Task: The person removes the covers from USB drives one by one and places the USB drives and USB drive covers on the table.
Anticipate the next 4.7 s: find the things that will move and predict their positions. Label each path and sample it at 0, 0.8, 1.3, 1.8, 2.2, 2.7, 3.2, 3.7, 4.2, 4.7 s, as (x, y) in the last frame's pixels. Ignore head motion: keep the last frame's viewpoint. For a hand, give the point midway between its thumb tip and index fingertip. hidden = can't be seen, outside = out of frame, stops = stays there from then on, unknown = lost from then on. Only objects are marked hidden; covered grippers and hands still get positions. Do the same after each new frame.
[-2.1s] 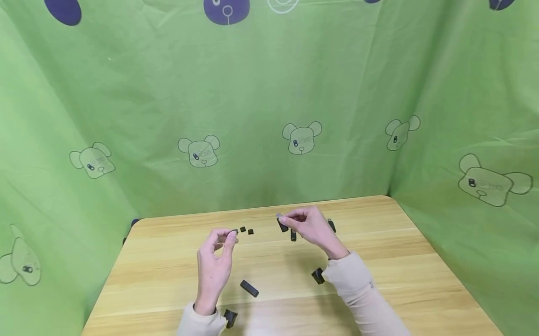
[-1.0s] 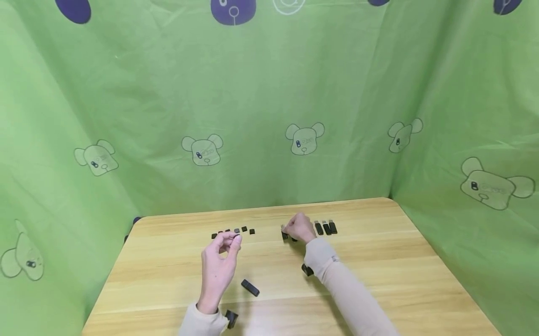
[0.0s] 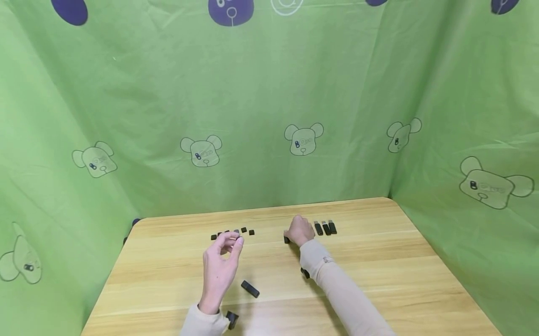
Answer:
black USB drive cap: (239, 237) (254, 227) (261, 227) (260, 232) stops
left hand: (256, 237) (270, 226) (277, 226) (276, 232) (275, 234) (275, 234) (274, 230) (258, 220) (234, 239) (216, 254)
right hand: (301, 231) (300, 210) (301, 214) (306, 234) (309, 244) (316, 242) (319, 239) (318, 239) (313, 248) (297, 258)

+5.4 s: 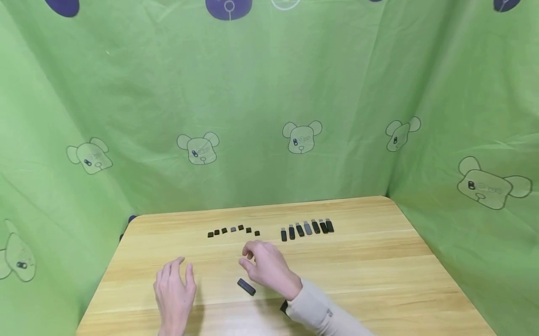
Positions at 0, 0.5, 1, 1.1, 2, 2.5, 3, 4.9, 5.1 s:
black USB drive with blue collar: (248, 288) (245, 287) (243, 286) (243, 286) (248, 287) (251, 255) (256, 241) (264, 277) (270, 258)
black USB drive cap: (241, 282) (240, 282) (240, 283) (239, 283) (243, 283) (247, 249) (253, 234) hidden (203, 233)
left hand: (201, 260) (197, 261) (199, 264) (199, 263) (203, 262) (212, 253) (233, 242) unknown
right hand: (256, 259) (253, 278) (260, 287) (260, 288) (261, 288) (263, 260) (269, 244) (278, 278) (283, 259)

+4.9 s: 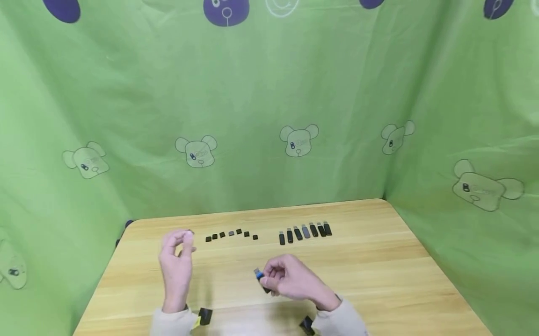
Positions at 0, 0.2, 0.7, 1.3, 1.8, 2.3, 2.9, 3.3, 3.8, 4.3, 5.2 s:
black USB drive with blue collar: (263, 281) (268, 261) (275, 226) (274, 231) (274, 239) stops
black USB drive cap: hidden (200, 237) (214, 242) (217, 246) (220, 246) (220, 243) (225, 236) (231, 240) (237, 234) (251, 226) (261, 233)
right hand: (276, 282) (281, 263) (289, 228) (287, 231) (287, 238) (287, 238) (285, 235) (285, 235) (285, 221) (291, 207) (302, 227)

